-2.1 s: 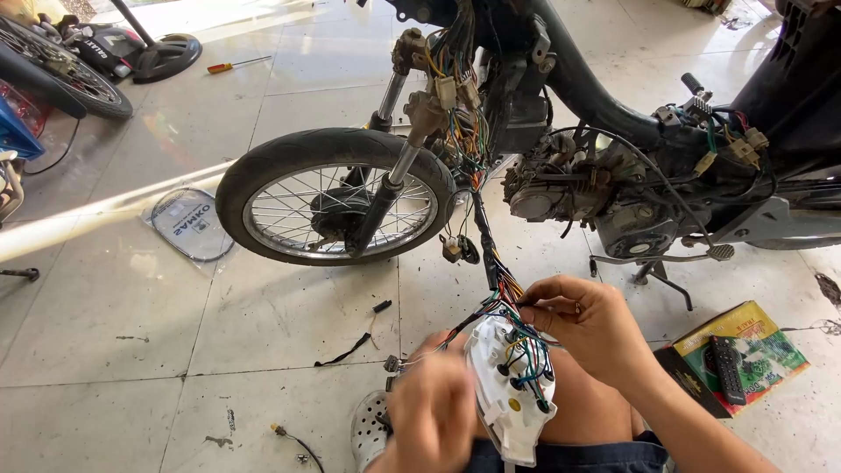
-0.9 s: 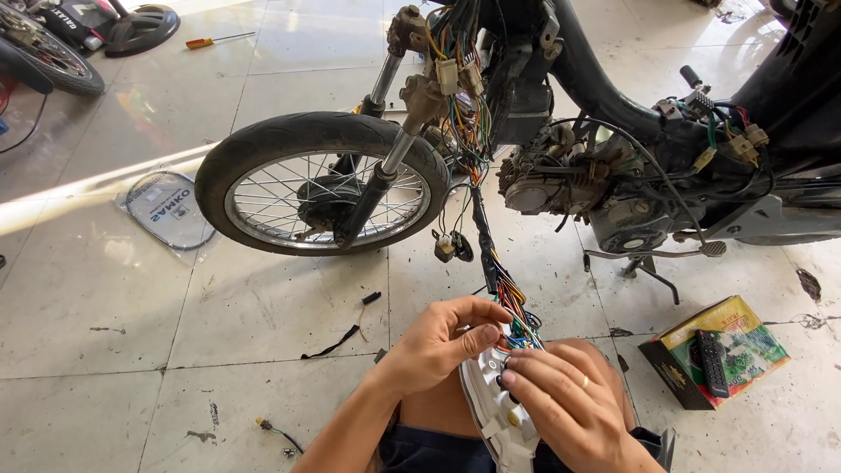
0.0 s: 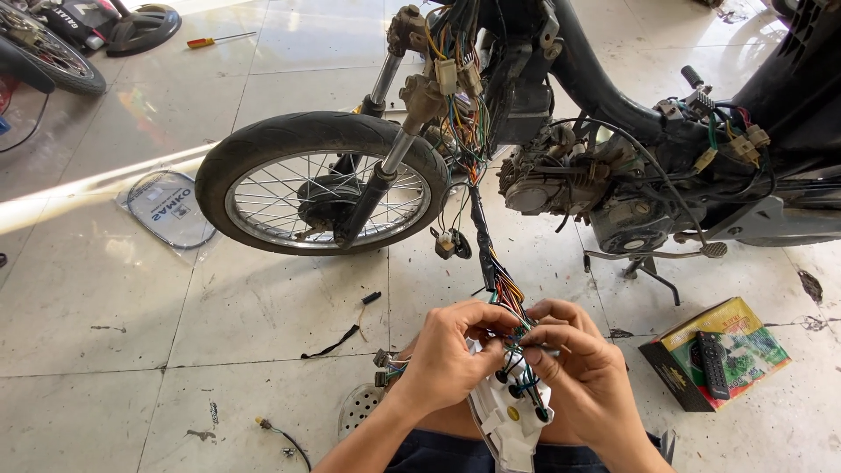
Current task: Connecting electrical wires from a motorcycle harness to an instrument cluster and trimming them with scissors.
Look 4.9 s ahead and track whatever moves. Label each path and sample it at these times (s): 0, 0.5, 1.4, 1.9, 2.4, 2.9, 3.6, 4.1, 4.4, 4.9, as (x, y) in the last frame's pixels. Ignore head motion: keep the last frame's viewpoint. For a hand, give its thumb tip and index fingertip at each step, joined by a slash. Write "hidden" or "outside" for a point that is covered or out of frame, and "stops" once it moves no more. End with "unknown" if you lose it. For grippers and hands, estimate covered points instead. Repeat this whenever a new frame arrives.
white instrument cluster: (509, 410) (506, 406) (508, 405) (513, 397) stops
multicolored wiring harness: (507, 297) (502, 289) (505, 290) (503, 283) stops
left hand: (502, 344)/(519, 324) (499, 339)/(518, 315) (507, 327)/(502, 297) (501, 326)/(509, 313) (500, 317)/(499, 301) (498, 333)/(508, 301) (496, 320)/(502, 310) (503, 314)/(505, 309) (498, 319)/(509, 310) (501, 330)/(503, 309)
right hand: (527, 353)/(523, 344) (518, 352)/(512, 347) (524, 342)/(531, 297) (524, 322)/(518, 297) (518, 331)/(511, 299) (520, 326)/(514, 292) (519, 324)/(516, 311) (518, 327)/(514, 312) (524, 320)/(521, 303) (526, 315)/(521, 299)

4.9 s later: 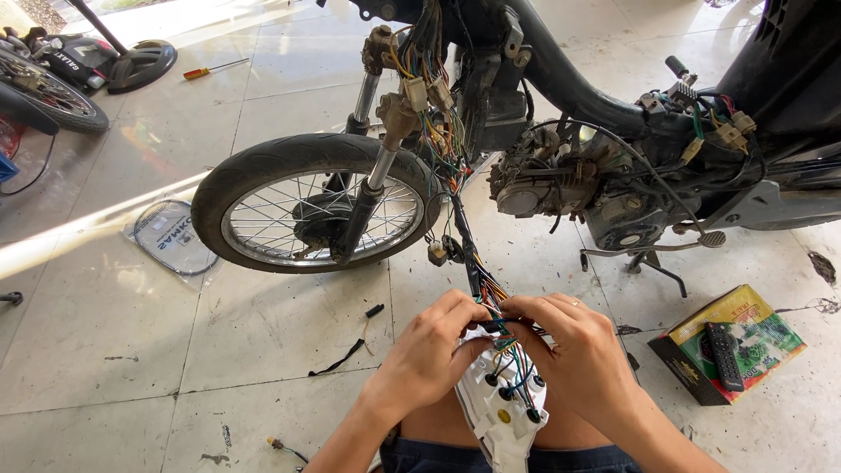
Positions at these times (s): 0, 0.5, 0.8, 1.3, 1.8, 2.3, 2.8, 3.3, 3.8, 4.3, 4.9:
left hand: (488, 339)/(489, 318) (488, 338)/(491, 326) (489, 341)/(490, 334) (489, 325)/(470, 305) (486, 326)/(487, 309) (489, 332)/(502, 339) (479, 318)/(492, 341) (494, 332)/(496, 315) (491, 333)/(492, 323) (481, 318)/(483, 309) (488, 341)/(482, 348)
right hand: (510, 322)/(504, 306) (504, 334)/(500, 311) (506, 334)/(505, 308) (507, 331)/(509, 310) (510, 330)/(510, 306) (506, 327)/(499, 316) (504, 322)/(499, 314) (507, 327)/(509, 309) (504, 327)/(499, 310) (511, 331)/(508, 306) (514, 339)/(521, 336)

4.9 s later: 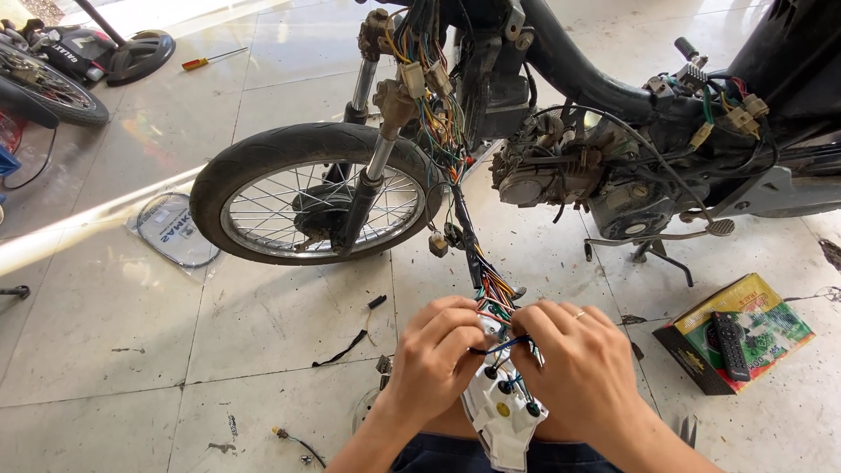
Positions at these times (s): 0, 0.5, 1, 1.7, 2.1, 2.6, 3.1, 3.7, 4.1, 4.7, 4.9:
white instrument cluster: (503, 397) (505, 400) (505, 395) (510, 386) (510, 385) (516, 385) (521, 383) (517, 386) stops
left hand: (487, 336)/(481, 343) (487, 335)/(480, 343) (510, 365)/(486, 361) (488, 327)/(464, 306) (495, 344)/(483, 325) (499, 338)/(506, 328) (514, 345)/(513, 315) (502, 345)/(497, 331) (492, 373)/(490, 318) (511, 351)/(489, 296) (484, 311)/(486, 294)
right hand: (514, 333)/(522, 329) (495, 361)/(497, 341) (525, 313)/(518, 307) (518, 323)/(513, 314) (509, 346)/(533, 342) (523, 339)/(510, 333) (513, 307)/(496, 264) (522, 343)/(504, 327) (520, 303)/(499, 252) (521, 297)/(525, 262) (523, 305)/(527, 270)

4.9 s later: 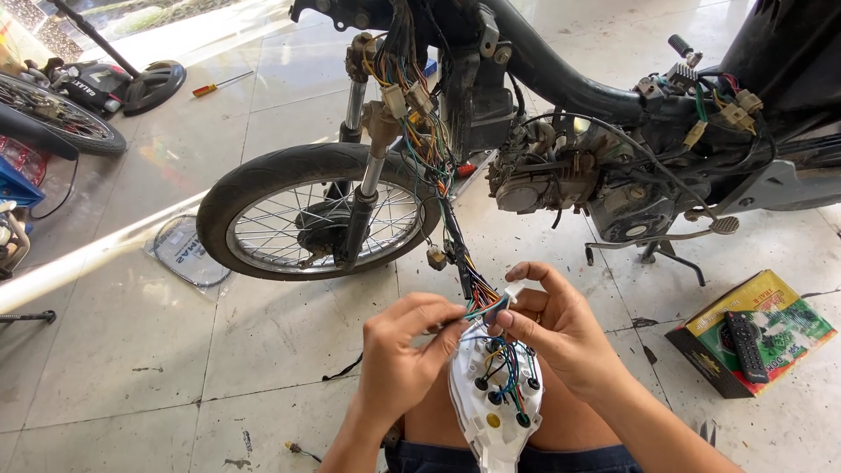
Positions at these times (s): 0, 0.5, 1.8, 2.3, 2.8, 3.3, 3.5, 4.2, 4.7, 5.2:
white instrument cluster: (495, 397) (495, 399) (492, 415) (497, 412) (499, 410) (504, 395) (508, 395) (507, 391) (503, 399) (495, 383)
multicolored wiring harness: (478, 290) (476, 286) (488, 315) (489, 308) (481, 303) (487, 302) (494, 302) (502, 303) (481, 313) (469, 319)
large metal scissors: (707, 432) (707, 432) (707, 432) (707, 432) (707, 432) (707, 432) (707, 432) outside (722, 402) (627, 362)
left hand: (463, 325)/(464, 308) (480, 323)/(486, 302) (478, 348)/(479, 315) (467, 358)/(476, 320) (498, 365)/(498, 359) (487, 342)/(472, 330) (493, 347)/(469, 329) (465, 341)/(464, 335) (512, 353)/(483, 365) (470, 370)/(462, 377)
right hand: (505, 317)/(509, 281) (516, 299)/(495, 312) (506, 365)/(518, 367) (507, 356)/(532, 352) (506, 343)/(507, 334) outside outside outside (688, 425)/(709, 428) (639, 425)/(647, 353)

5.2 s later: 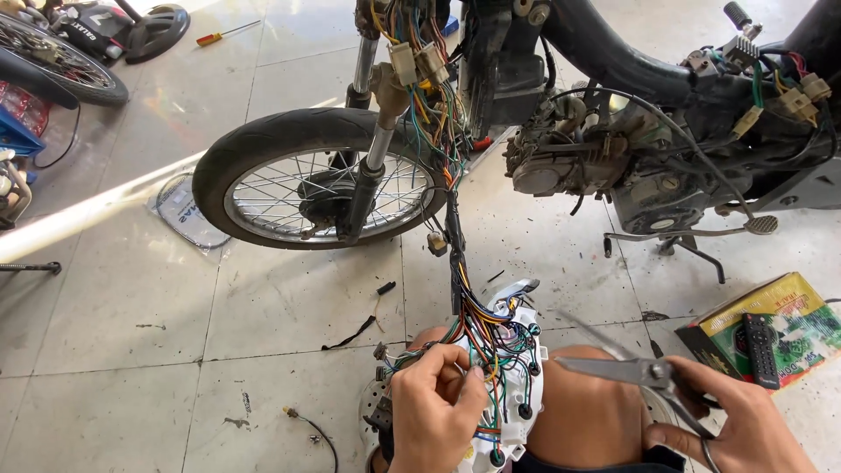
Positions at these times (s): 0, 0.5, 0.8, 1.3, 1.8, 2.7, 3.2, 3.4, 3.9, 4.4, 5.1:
large metal scissors: (649, 374) (617, 410) (595, 394) (593, 395) (537, 373) stops
left hand: (477, 372)/(468, 379) (478, 377)/(473, 385) (480, 381)/(474, 377) (475, 386)/(474, 374) (469, 389)/(477, 387) (467, 386)/(475, 382) (468, 387)/(475, 385) (469, 386)/(473, 390) (469, 386)/(471, 392) (469, 387)/(471, 397) (472, 389)/(477, 388)
right hand: (650, 434)/(667, 359) (647, 453)/(625, 427) (615, 453)/(619, 443) (623, 461)/(614, 426) (580, 401)/(592, 402) (622, 397)/(557, 365) (612, 396)/(558, 355) (605, 392)/(565, 353) (583, 400)/(580, 378) (622, 397)/(586, 370) (618, 393)/(573, 362)

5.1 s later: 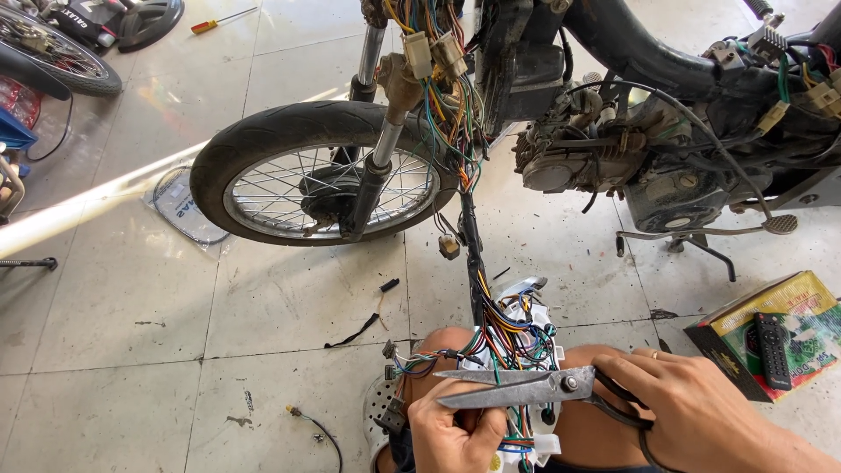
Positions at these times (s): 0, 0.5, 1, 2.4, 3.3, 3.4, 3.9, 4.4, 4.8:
large metal scissors: (564, 385) (577, 399) hidden hidden hidden hidden hidden hidden hidden
left hand: (489, 401)/(495, 401) (499, 391)/(491, 394) (501, 389)/(496, 390) (482, 377)/(483, 374) (497, 398)/(493, 394) (496, 399)/(492, 394) (500, 397)/(504, 385) (492, 398)/(494, 400) (492, 399)/(494, 398)
right hand: (639, 403)/(591, 369) (630, 440)/(609, 396) unknown

